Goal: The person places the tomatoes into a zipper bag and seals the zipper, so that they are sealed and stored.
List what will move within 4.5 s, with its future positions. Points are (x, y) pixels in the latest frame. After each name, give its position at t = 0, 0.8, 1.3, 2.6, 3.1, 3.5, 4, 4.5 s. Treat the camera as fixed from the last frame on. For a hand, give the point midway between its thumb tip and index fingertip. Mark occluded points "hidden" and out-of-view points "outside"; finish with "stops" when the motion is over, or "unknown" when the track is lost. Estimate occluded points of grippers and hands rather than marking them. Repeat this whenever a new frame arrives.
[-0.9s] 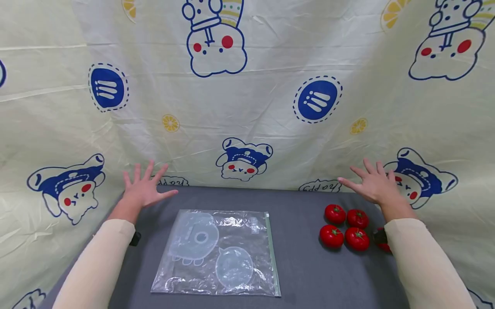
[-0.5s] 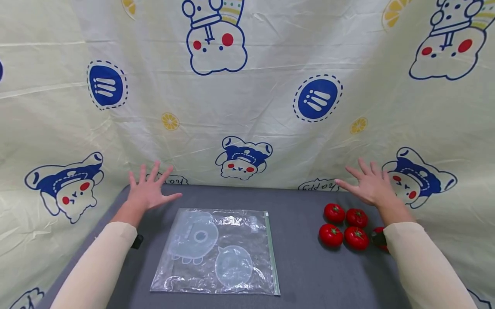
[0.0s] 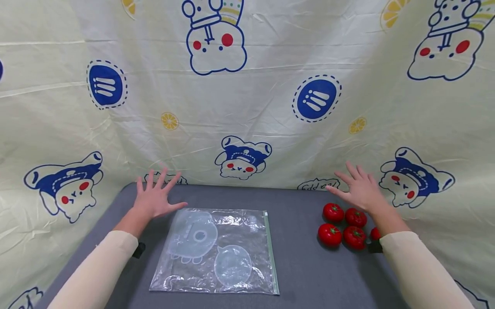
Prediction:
left hand: (194, 187) (210, 206) (223, 218) (258, 243) (260, 244) (261, 244) (260, 247) (259, 248)
right hand: (339, 180) (316, 203) (305, 216) (278, 239) (274, 237) (276, 239) (279, 241) (279, 242)

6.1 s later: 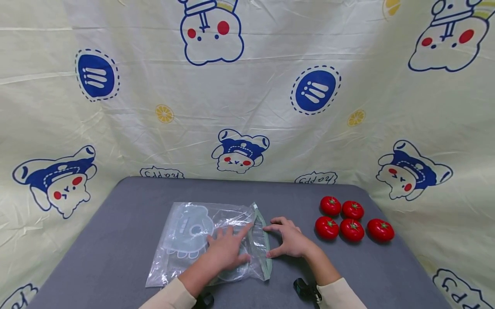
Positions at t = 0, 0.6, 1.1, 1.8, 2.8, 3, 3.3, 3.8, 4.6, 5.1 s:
right hand: (273, 240) (273, 240) (273, 240) (273, 240) (272, 240) (272, 240) (272, 239) (272, 241) (289, 241) (314, 234)

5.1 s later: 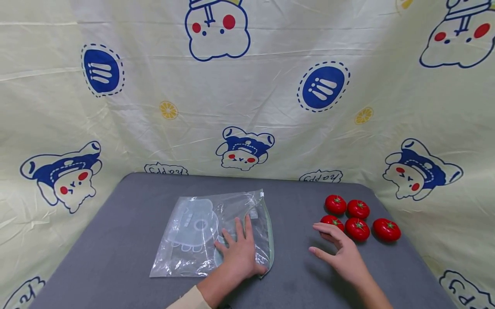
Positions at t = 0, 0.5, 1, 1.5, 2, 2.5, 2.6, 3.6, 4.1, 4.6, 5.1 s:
right hand: (318, 234) (351, 226) (377, 220) (392, 217) (395, 218) (394, 217) (394, 218) (395, 224) unknown

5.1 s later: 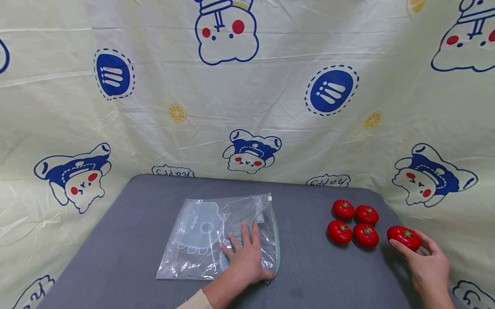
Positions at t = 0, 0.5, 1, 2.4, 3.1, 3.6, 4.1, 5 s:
red tomato: (404, 239) (397, 240) (380, 243) (318, 242) (297, 236) (288, 232) (281, 230) (269, 228)
right hand: (410, 229) (405, 230) (390, 233) (329, 235) (308, 230) (299, 228) (292, 227) (279, 226)

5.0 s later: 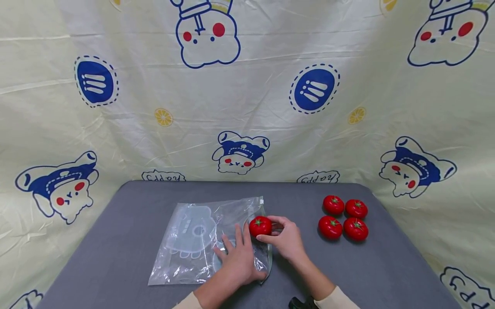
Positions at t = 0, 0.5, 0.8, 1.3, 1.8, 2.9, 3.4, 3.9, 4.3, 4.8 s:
red tomato: (261, 227) (258, 227) (257, 225) (255, 222) (253, 220) (249, 215) (247, 216) (242, 217) stops
right hand: (271, 224) (268, 224) (267, 224) (266, 221) (266, 220) (265, 217) (267, 218) (277, 220) (290, 225) (305, 228)

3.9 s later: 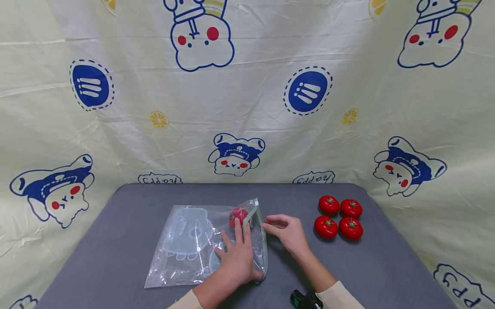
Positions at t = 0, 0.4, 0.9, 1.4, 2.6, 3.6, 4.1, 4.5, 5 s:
right hand: (273, 220) (286, 225) (301, 228) (321, 227) (355, 216) (356, 219) stops

